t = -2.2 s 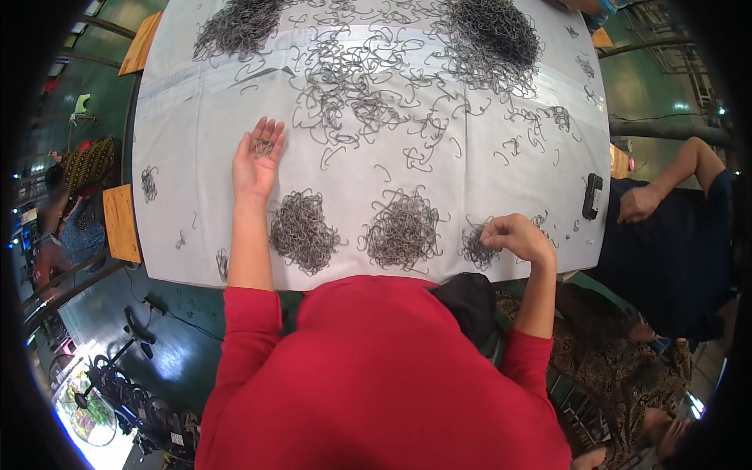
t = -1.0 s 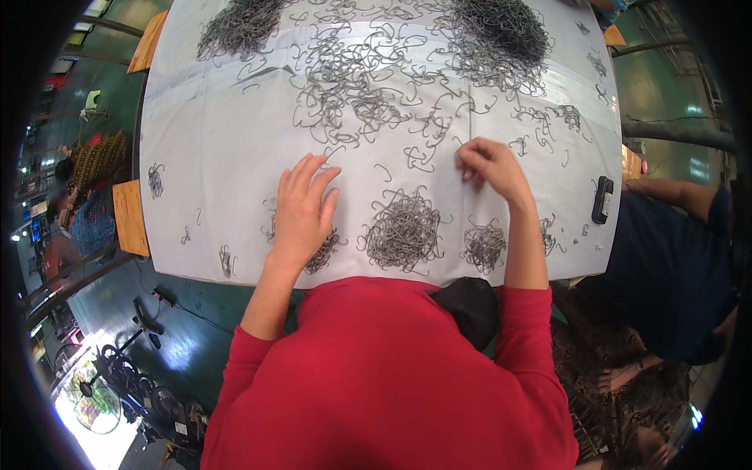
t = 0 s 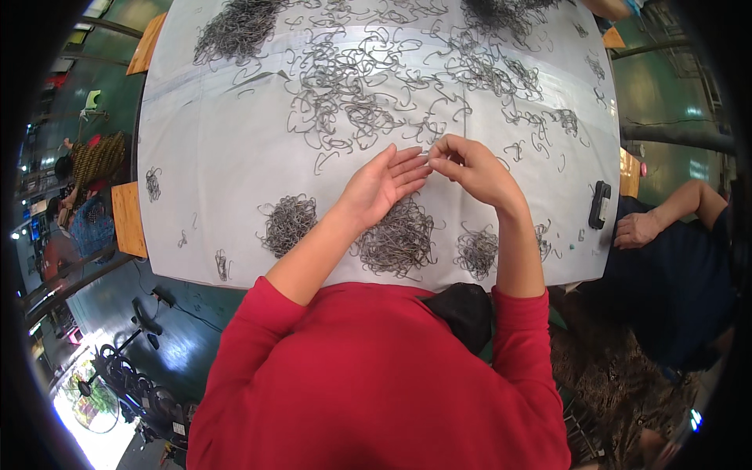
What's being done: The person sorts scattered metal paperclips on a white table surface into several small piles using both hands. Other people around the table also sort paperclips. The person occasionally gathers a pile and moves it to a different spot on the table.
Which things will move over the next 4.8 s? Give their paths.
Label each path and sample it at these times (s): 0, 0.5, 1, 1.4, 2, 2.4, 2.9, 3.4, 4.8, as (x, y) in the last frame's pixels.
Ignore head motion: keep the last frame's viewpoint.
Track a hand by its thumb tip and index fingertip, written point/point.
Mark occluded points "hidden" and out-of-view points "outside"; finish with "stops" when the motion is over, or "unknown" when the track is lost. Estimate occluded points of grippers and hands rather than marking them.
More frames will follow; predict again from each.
loose pile of metal clips: (344, 94) (344, 94) (344, 94) (344, 94) (344, 94) (344, 94) (345, 84) (333, 72) (359, 69)
left hand: (392, 145)/(420, 152) (291, 169)/(314, 164) (248, 186)/(267, 172) (249, 195)/(266, 181) (238, 208)/(256, 194) (238, 212)/(254, 196) (219, 222)/(231, 208) (227, 217)/(240, 204) (220, 219)/(231, 204)
right hand: (435, 163)/(436, 163) (444, 94)/(450, 97) (422, 212)/(427, 212) (417, 204)/(414, 199) (424, 188)/(420, 184) (434, 130)/(434, 123) (390, 80)/(383, 78) (361, 76)/(355, 73) (538, 97)/(550, 87)

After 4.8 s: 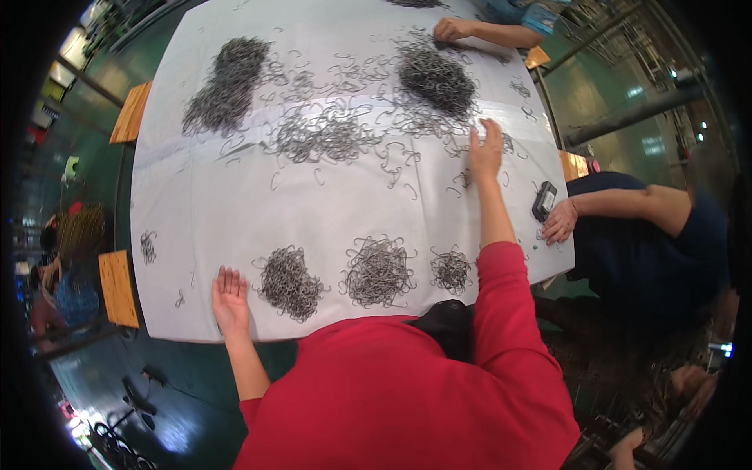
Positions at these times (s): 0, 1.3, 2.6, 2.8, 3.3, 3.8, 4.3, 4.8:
left hand: (212, 282)/(221, 267) (282, 214)/(301, 208) (358, 198)/(374, 202) (352, 203)/(365, 205) (316, 211)/(332, 210) (313, 211)/(329, 208) (353, 204)/(369, 205) (360, 196)/(377, 199)
right hand: (471, 130)/(480, 119) (385, 190)/(403, 159) (475, 182)/(479, 167) (444, 172)/(448, 154) (386, 148)/(398, 125) (480, 154)/(474, 145) (464, 166)/(468, 166) (444, 144)/(444, 138)

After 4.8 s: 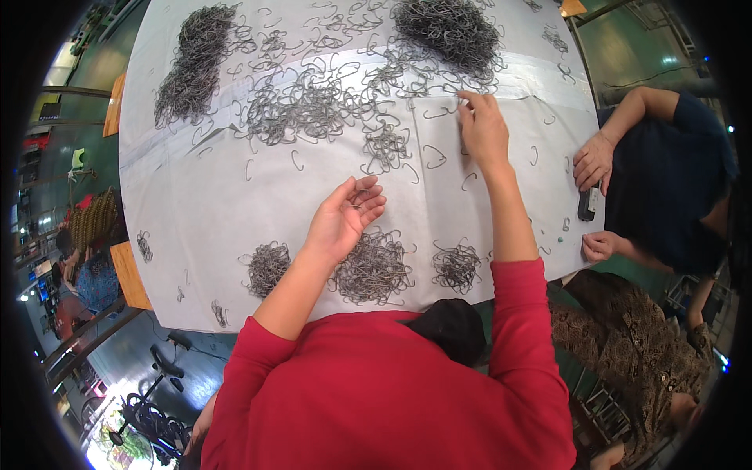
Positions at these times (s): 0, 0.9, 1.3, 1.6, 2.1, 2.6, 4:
small bunch of metal clips: (358, 197) (342, 209) (301, 236) (278, 239) (280, 239) (279, 242) hidden
left hand: (350, 179)/(372, 181) (329, 191)/(350, 189) (290, 216)/(309, 211) (264, 225)/(283, 216) stops
right hand: (459, 107)/(459, 99) (457, 146)/(455, 137) (441, 117)/(444, 108) (423, 169)/(425, 167) (360, 188)/(367, 156) (390, 165)/(392, 161) (394, 245)/(396, 242)

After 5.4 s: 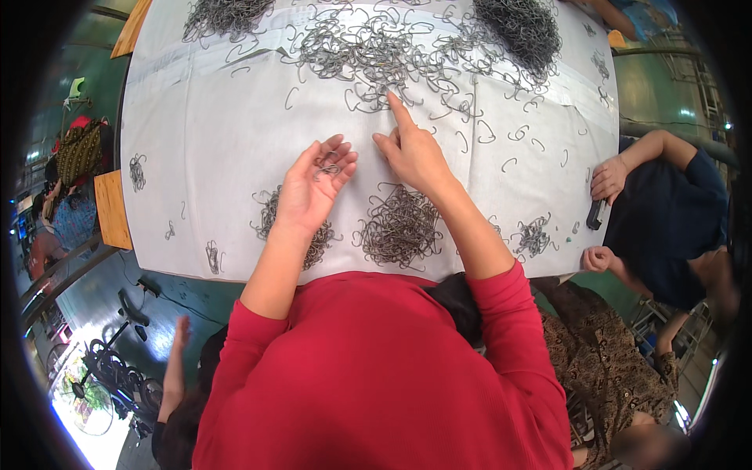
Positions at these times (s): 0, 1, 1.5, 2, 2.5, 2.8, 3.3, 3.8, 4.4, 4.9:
small bunch of metal clips: (327, 166) (295, 171) (279, 177) (230, 177) stops
left hand: (315, 143)/(339, 141) (278, 153)/(300, 145) (259, 160)/(281, 150) (215, 168)/(228, 153) stops
right hand: (381, 141)/(392, 102) (427, 141)/(428, 112) (390, 134)/(391, 100) (387, 88)/(425, 61) (372, 90)/(400, 61) (348, 93)/(361, 57) (379, 67)/(409, 38) (398, 80)/(427, 55) (404, 25)/(415, 18) (443, 13)/(452, 19)

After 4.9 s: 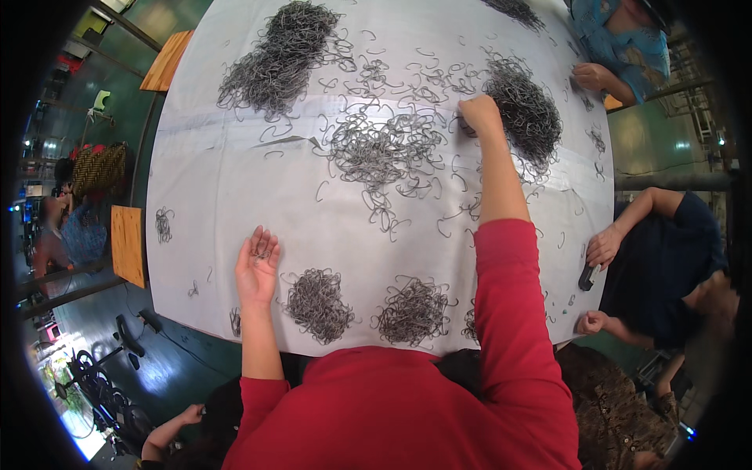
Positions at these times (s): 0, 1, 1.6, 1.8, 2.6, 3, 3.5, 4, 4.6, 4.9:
small bunch of metal clips: (262, 250) (258, 237) (257, 249) (256, 249) (260, 249) (260, 251) (257, 251) (257, 249) (295, 235) (380, 229)
left hand: (245, 241)/(258, 229) (244, 227)/(256, 214) (242, 237)/(254, 224) (241, 239)/(254, 226) (244, 240)/(257, 227) (242, 241)/(256, 229) (242, 241)/(256, 229) (241, 240)/(254, 228) (283, 221)/(300, 211) (377, 204)/(397, 205)
right hand: (455, 104)/(462, 109) (499, 305)/(498, 300) (373, 191)/(371, 169) (363, 182)/(362, 155) (376, 169)/(393, 140) (361, 150)/(376, 121) (422, 143)/(451, 121) (433, 184)/(462, 161) (471, 140)/(474, 136) (461, 149)/(463, 148)

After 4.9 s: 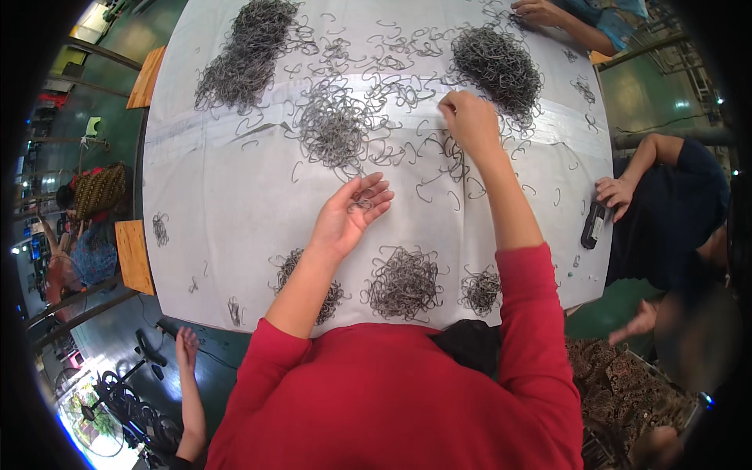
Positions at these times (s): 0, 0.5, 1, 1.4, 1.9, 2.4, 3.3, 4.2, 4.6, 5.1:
small bunch of metal clips: (361, 202) (353, 208) (339, 210) (367, 224) (340, 233) (296, 222) (268, 213) (271, 203) (270, 206) (271, 210)
left hand: (354, 178)/(376, 177) (344, 188)/(361, 187) (331, 190)/(349, 188) (358, 197)/(383, 198) (330, 213)/(348, 211) (280, 208)/(297, 200) (253, 198)/(268, 188) stops
right hand: (438, 113)/(440, 112) (410, 190)/(415, 160) (459, 143)/(464, 144) (415, 204)/(415, 200) (467, 176)/(467, 164) (440, 151)/(433, 145) (457, 125)/(459, 126) (484, 187)/(484, 181) (459, 210)/(461, 205) (385, 134)/(388, 132)

